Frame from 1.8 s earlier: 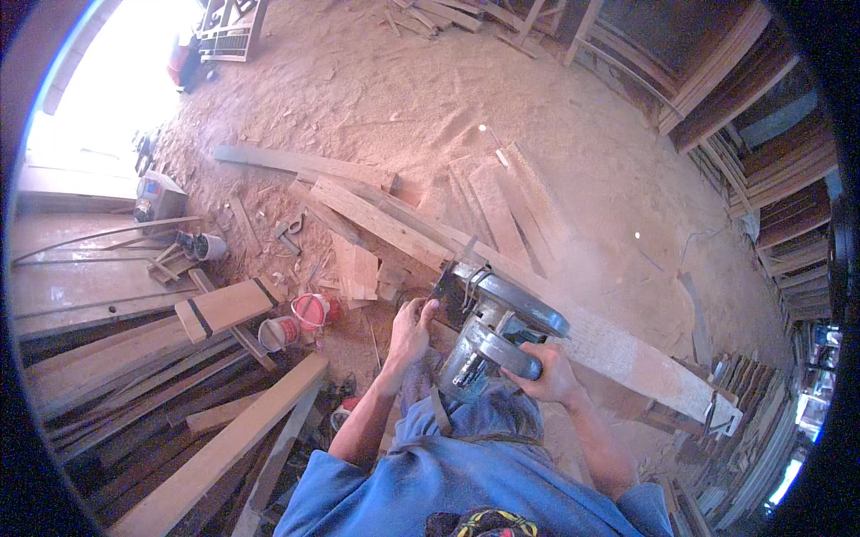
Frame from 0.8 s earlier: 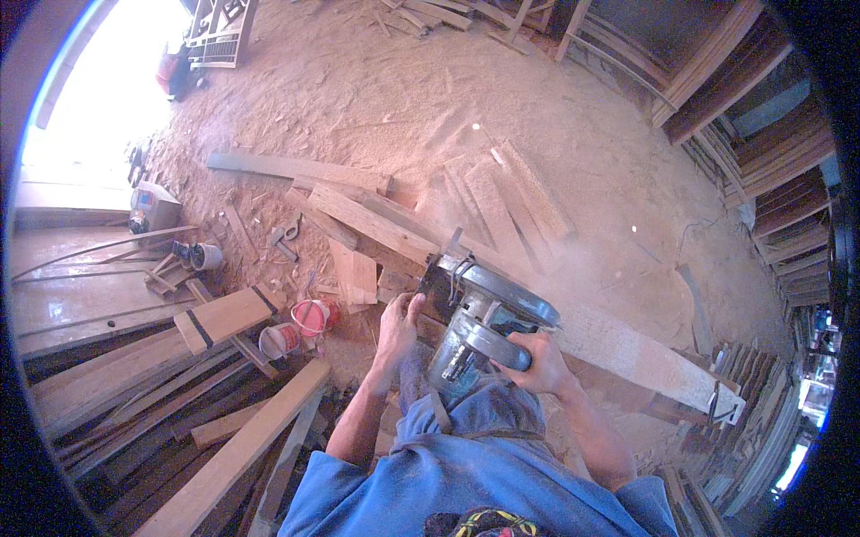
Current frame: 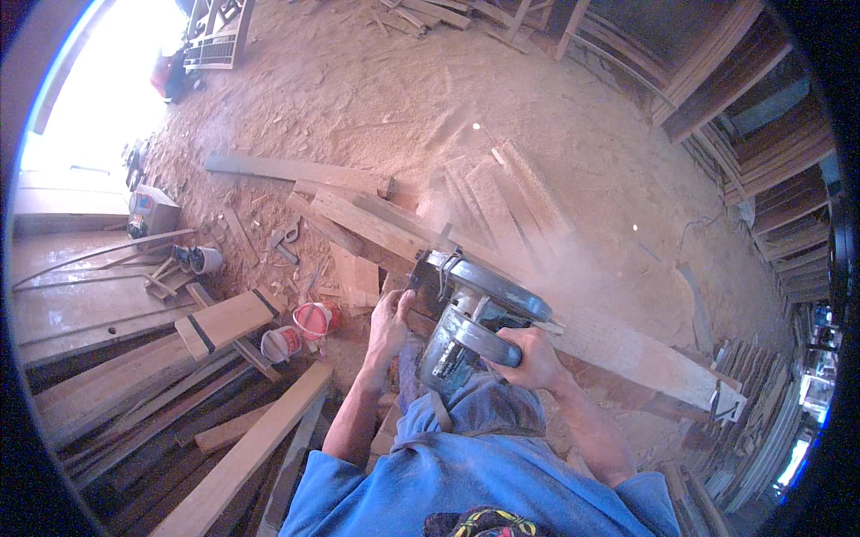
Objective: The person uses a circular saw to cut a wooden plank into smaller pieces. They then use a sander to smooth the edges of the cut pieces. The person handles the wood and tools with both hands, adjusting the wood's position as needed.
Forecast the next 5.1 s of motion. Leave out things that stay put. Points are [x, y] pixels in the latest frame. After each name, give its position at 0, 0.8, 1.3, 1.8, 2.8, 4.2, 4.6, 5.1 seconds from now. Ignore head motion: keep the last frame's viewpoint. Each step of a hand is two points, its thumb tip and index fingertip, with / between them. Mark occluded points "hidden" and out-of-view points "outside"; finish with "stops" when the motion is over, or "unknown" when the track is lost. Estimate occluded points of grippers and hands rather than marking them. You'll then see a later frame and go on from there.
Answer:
right hand: [486, 360]/[491, 348] [489, 359]/[494, 348] [490, 366]/[490, 343] [484, 369]/[486, 348] [486, 369]/[496, 353] [500, 356]/[510, 346] [494, 357]/[505, 346] [490, 355]/[500, 342]

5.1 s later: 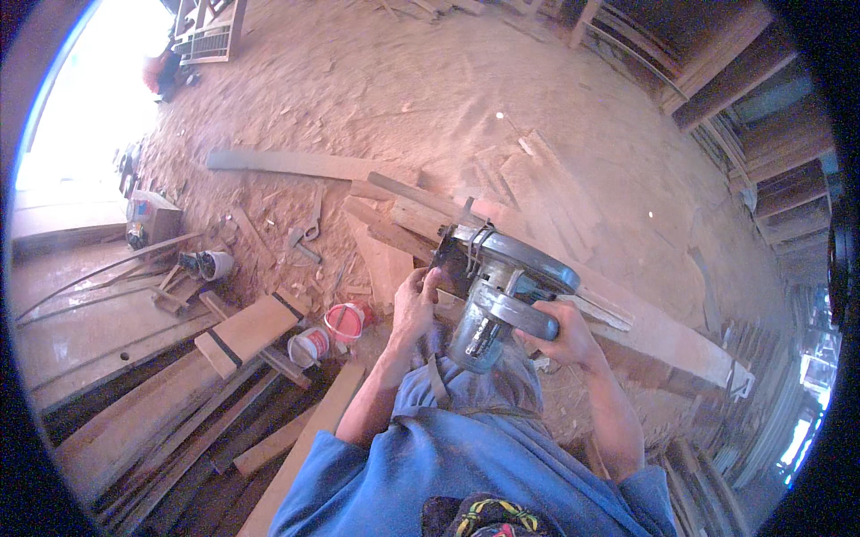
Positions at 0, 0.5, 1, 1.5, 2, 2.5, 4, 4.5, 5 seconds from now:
circular saw: [501, 285] [499, 284] [496, 283] [491, 283] [489, 283] [485, 285] [468, 293] [424, 279] [426, 380]
left hand: [436, 270]/[434, 275] [433, 269]/[429, 271] [428, 269]/[425, 273] [425, 269]/[424, 275] [423, 269]/[423, 275] [420, 270]/[418, 276] [400, 270]/[408, 285] [353, 262]/[359, 266] [317, 387]/[316, 376]
right hand: [518, 333]/[527, 320] [515, 334]/[524, 320] [513, 332]/[521, 322] [510, 331]/[520, 322] [508, 331]/[516, 321] [504, 333]/[512, 321] [486, 342]/[490, 328] [458, 330]/[457, 312] [508, 445]/[494, 428]

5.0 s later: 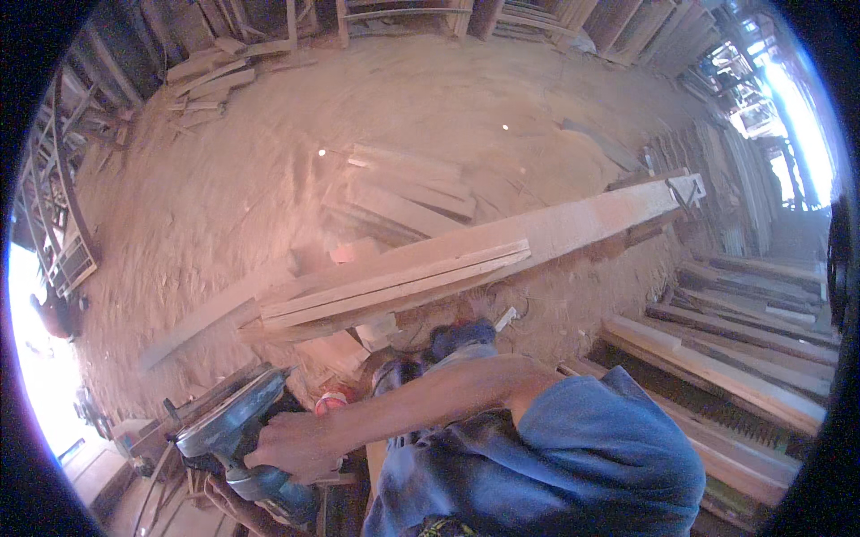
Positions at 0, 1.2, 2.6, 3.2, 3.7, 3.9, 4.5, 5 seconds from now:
circular saw: [239, 443] [563, 176] [556, 187] [552, 184] [558, 179] [570, 173] [537, 199] [523, 214]
light wooden plank: [396, 285] [363, 282] [355, 253] [388, 275] [337, 282] [342, 271] [348, 269] [348, 269]
left hand: [201, 479]/[207, 471] [390, 298]/[388, 297] [415, 313]/[386, 323] [375, 293]/[369, 276] [318, 287]/[311, 272] [304, 289]/[297, 272] [472, 231]/[464, 242] [468, 243]/[467, 260]
right hand: [297, 475]/[269, 465] [587, 182]/[578, 170] [581, 190]/[575, 179] [583, 190]/[575, 180] [586, 181]/[582, 170] [599, 182]/[595, 167] [582, 211]/[573, 190] [568, 228]/[561, 218]

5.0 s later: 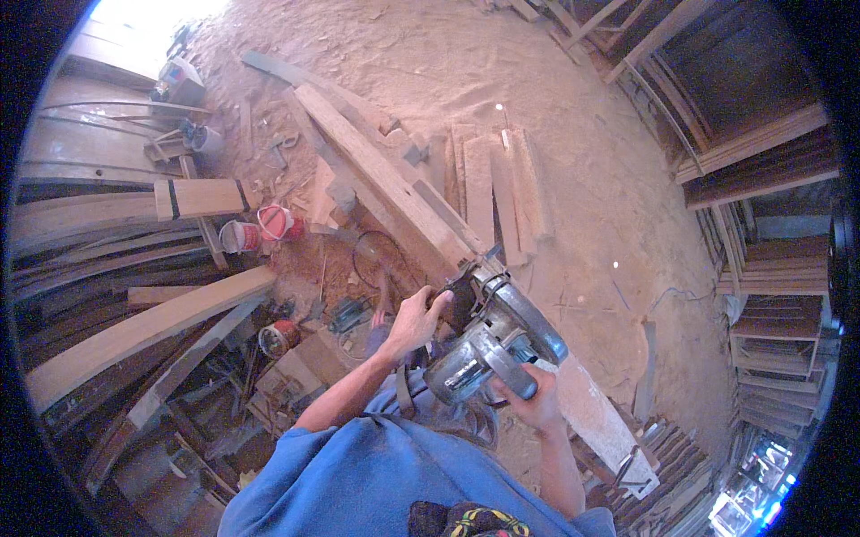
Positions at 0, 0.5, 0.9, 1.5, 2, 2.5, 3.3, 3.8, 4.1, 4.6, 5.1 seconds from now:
circular saw: [496, 336] [496, 334] [496, 334] [496, 334] [494, 336] [493, 334] [486, 331] [475, 323] [468, 316] [458, 305] [417, 268]
left hand: [448, 293]/[437, 298] [446, 292]/[435, 293] [445, 291]/[434, 293] [445, 292]/[435, 294] [443, 292]/[433, 294] [442, 290]/[431, 291] [434, 286]/[427, 289] [423, 277]/[421, 288] [420, 267]/[419, 281] [406, 255]/[407, 269] [367, 218]/[367, 236]
right hand: [496, 384]/[504, 374] [496, 381]/[507, 374] [495, 381]/[506, 372] [493, 385]/[506, 377] [494, 388]/[506, 375] [496, 393]/[505, 373] [490, 390]/[500, 368] [483, 386]/[488, 359] [470, 375]/[480, 351] [465, 364]/[468, 340] [417, 339]/[424, 300]

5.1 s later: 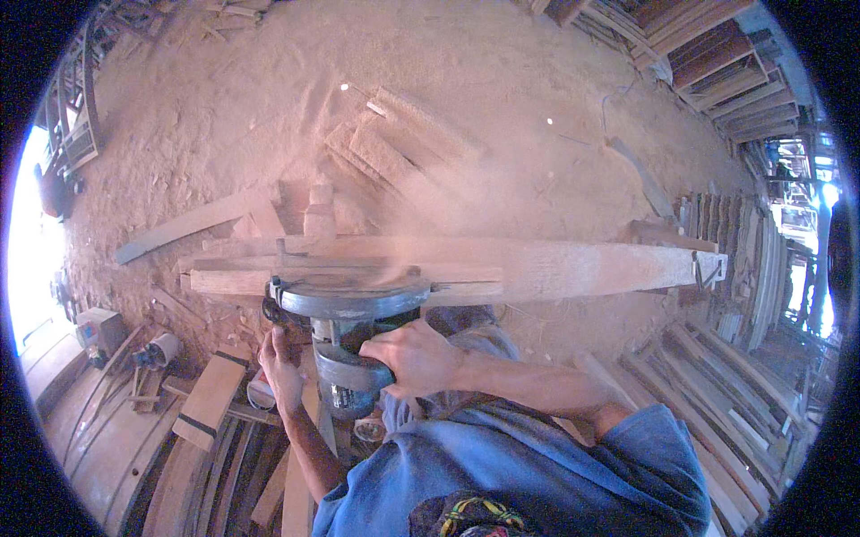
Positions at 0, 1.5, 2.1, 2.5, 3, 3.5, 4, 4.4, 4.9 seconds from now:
circular saw: [344, 329] [303, 322] [308, 322] [303, 323] [228, 331] [239, 403] [526, 338] [643, 260] [635, 273]
left hand: [275, 326]/[293, 334] [257, 317]/[271, 323] [258, 318]/[272, 322] [251, 319]/[265, 324] [186, 330]/[202, 334] [179, 436]/[179, 434] [382, 392]/[357, 386] [584, 283]/[565, 268] [537, 323]/[512, 315]
right hand: [392, 391]/[367, 356] [352, 364]/[334, 345] [351, 363]/[332, 342] [336, 367]/[324, 345] [249, 374]/[240, 355] [311, 447]/[266, 429] [560, 384]/[541, 359] [649, 297]/[648, 271] [646, 293]/[642, 278]

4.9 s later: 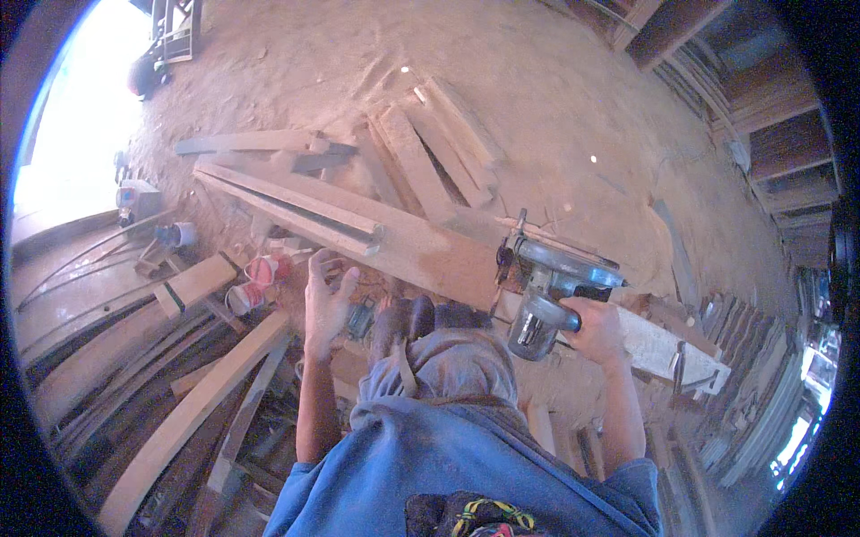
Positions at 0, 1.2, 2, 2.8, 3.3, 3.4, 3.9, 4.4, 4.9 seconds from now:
circular saw: [552, 289] [551, 289] [522, 290] stops
light wooden plank: [288, 208] [287, 201] [262, 292] [279, 339] [267, 277] [268, 265] [282, 219] [280, 208] [280, 208]
pale thin wooden board: hidden hidden hidden [242, 245] [227, 224] [227, 224] [227, 224] hidden hidden
left hand: [353, 271]/[333, 250] [350, 225]/[318, 234] [272, 342]/[283, 330] [283, 355]/[289, 358] [280, 327]/[272, 321] [281, 322]/[272, 314] [283, 260]/[272, 250] [351, 331]/[350, 333] [248, 231]/[248, 228]
right hand: [566, 328]/[564, 303] [584, 324]/[595, 285] [287, 327]/[309, 288] [267, 260]/[281, 248] [343, 294]/[356, 278] [353, 286]/[367, 268] [386, 276]/[397, 261] [364, 274]/[373, 265] [356, 235]/[369, 229]

